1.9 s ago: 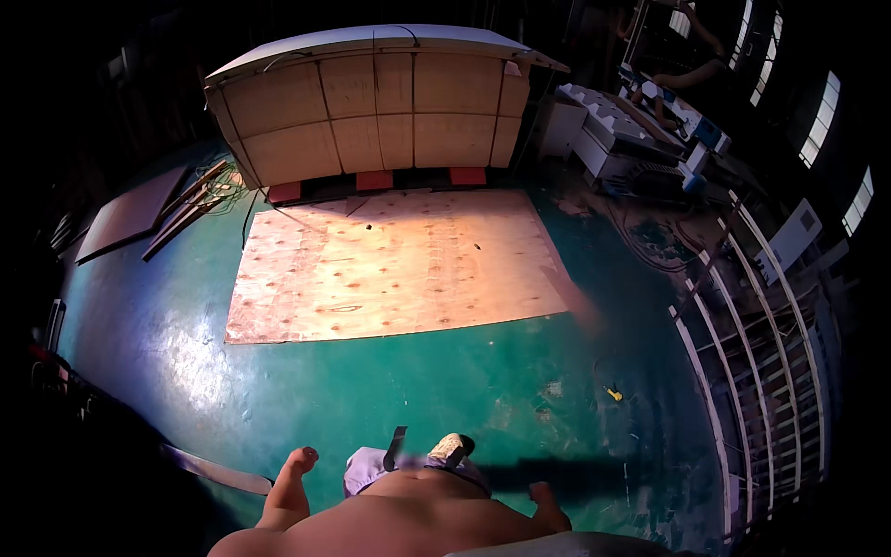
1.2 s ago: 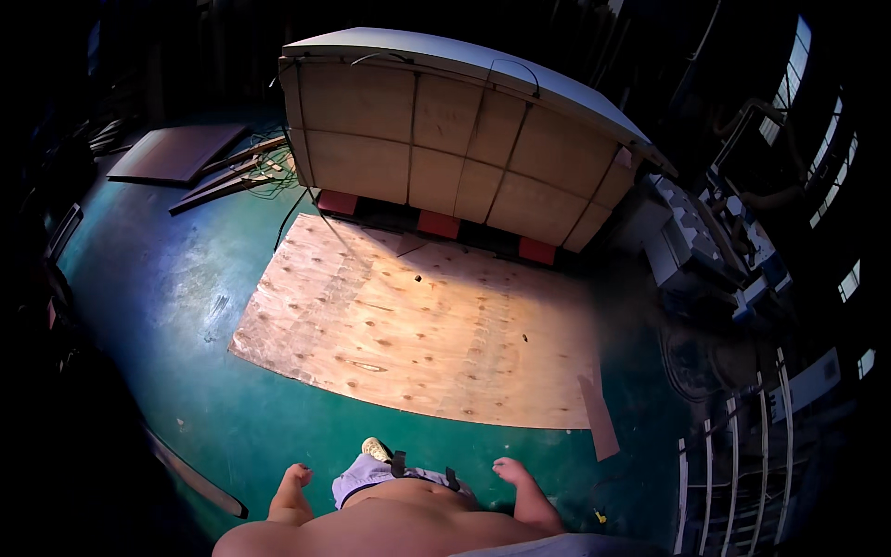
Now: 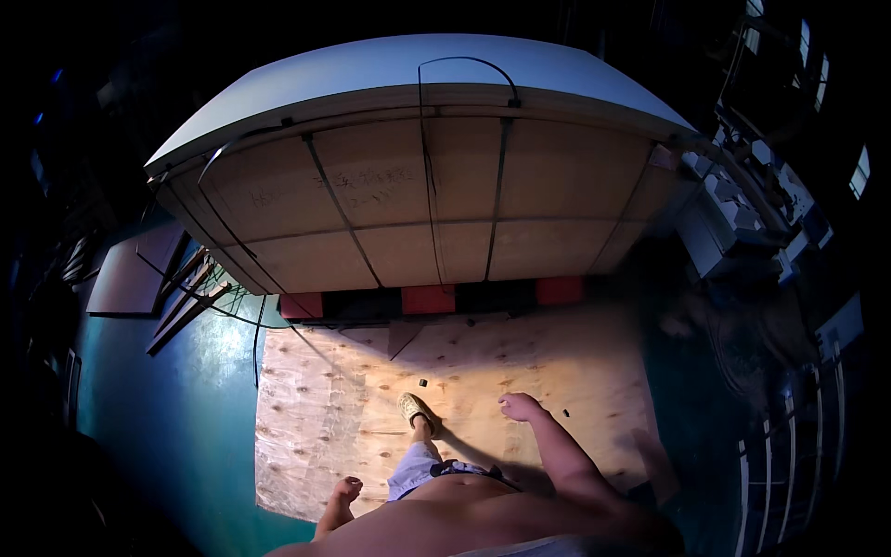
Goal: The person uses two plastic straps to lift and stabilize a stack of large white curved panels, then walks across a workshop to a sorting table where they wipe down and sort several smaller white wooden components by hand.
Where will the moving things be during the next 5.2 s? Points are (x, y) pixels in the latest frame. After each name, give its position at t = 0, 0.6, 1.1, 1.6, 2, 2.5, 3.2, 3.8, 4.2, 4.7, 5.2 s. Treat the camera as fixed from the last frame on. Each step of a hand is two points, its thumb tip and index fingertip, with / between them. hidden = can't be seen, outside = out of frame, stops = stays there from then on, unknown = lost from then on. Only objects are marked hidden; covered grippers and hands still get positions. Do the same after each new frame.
left hand: (364, 482)/(363, 482) (357, 179)/(347, 166) (367, 78)/(365, 84) (382, 93)/(374, 88) stops
right hand: (502, 405)/(502, 397) (575, 180)/(587, 170) (538, 88)/(542, 86) (533, 96)/(541, 90) stops

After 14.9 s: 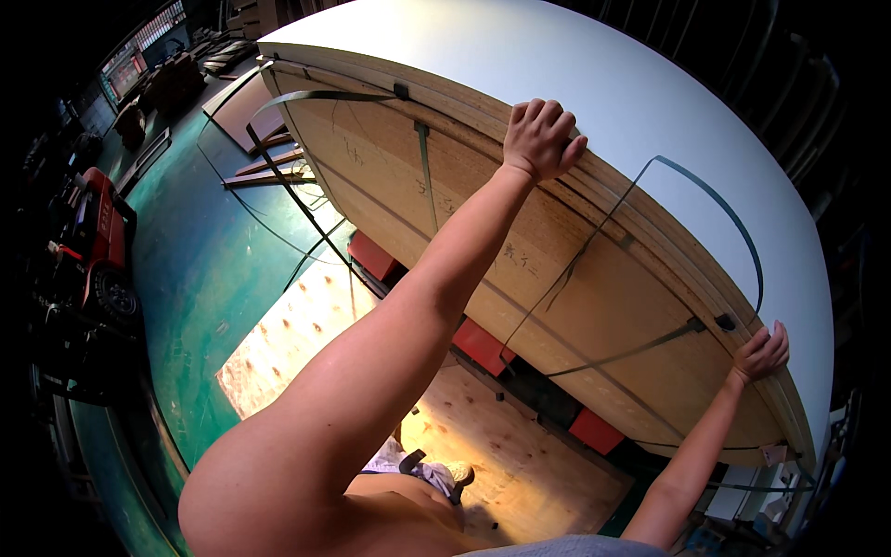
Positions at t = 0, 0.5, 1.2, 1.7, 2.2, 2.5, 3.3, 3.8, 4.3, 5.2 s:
blue-green plastic strap: (638, 178) (638, 178) (638, 178) (638, 178) (638, 178) (638, 178) (638, 178) (588, 357) (532, 492) (529, 503)
left hand: (581, 138)/(566, 125) (581, 137)/(565, 124) (581, 137)/(566, 126) (580, 138)/(566, 126) (582, 137)/(566, 124) (582, 137)/(566, 124) (603, 142)/(587, 131) (610, 388)/(591, 402) (522, 497)/(506, 511) (525, 523)/(510, 536)

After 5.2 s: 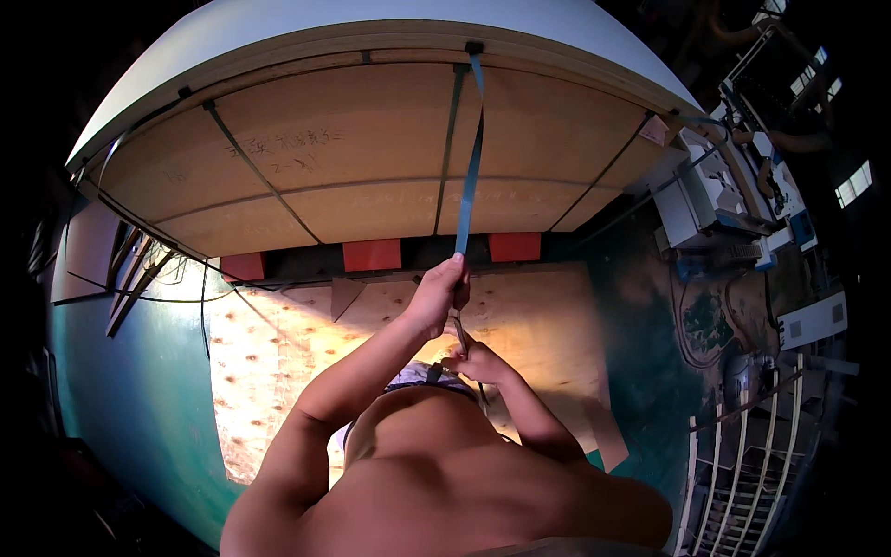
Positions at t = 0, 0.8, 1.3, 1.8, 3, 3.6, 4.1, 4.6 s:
blue-green plastic strap: (459, 256) (487, 235) (488, 243) (502, 249) (465, 225) (459, 251) stops
dark green plastic strap: (99, 191) (99, 191) (99, 191) (99, 191) (163, 177) (177, 285) (138, 210) (94, 166)
left hand: (458, 254)/(463, 278) (488, 266)/(490, 278) (383, 292)/(384, 294) (204, 222)/(193, 211) (166, 163)/(171, 167) (184, 283)/(188, 300) (173, 193)/(140, 160) (103, 160)/(92, 145)
right hand: (444, 362)/(444, 337) (530, 238)/(550, 221) (479, 243)/(483, 250) (500, 250)/(499, 258) (448, 224)/(468, 223) (460, 254)/(459, 252) stops

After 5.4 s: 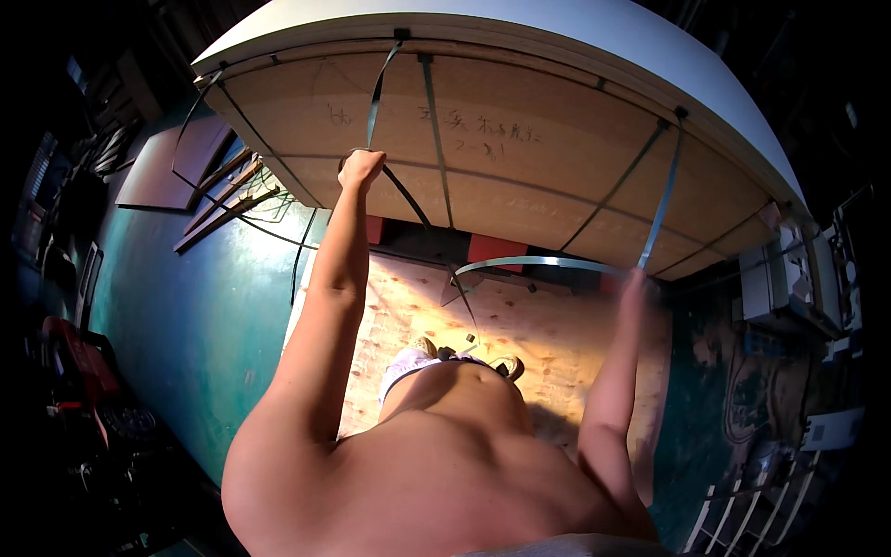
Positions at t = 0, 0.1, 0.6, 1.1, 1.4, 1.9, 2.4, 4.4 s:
blue-green plastic strap: (638, 272) (642, 275) (680, 232) (655, 265) (657, 261) (668, 244) (672, 272) (625, 260)
dark green plastic strap: (365, 157) (364, 153) (349, 116) (365, 142) (362, 131) (361, 124) (380, 121) (358, 158)
left hand: (377, 157)/(371, 164) (376, 154)/(369, 159) (362, 116)/(352, 119) (379, 142)/(366, 145) (378, 131)/(362, 134) (374, 122)/(364, 120) (388, 123)/(378, 121) (371, 162)/(363, 162)
right hand: (639, 268)/(631, 275) (643, 267)/(635, 276) (673, 225)/(675, 236) (654, 257)/(643, 271) (657, 254)/(647, 267) (668, 241)/(658, 246) (673, 267)/(656, 277) (627, 255)/(619, 259)

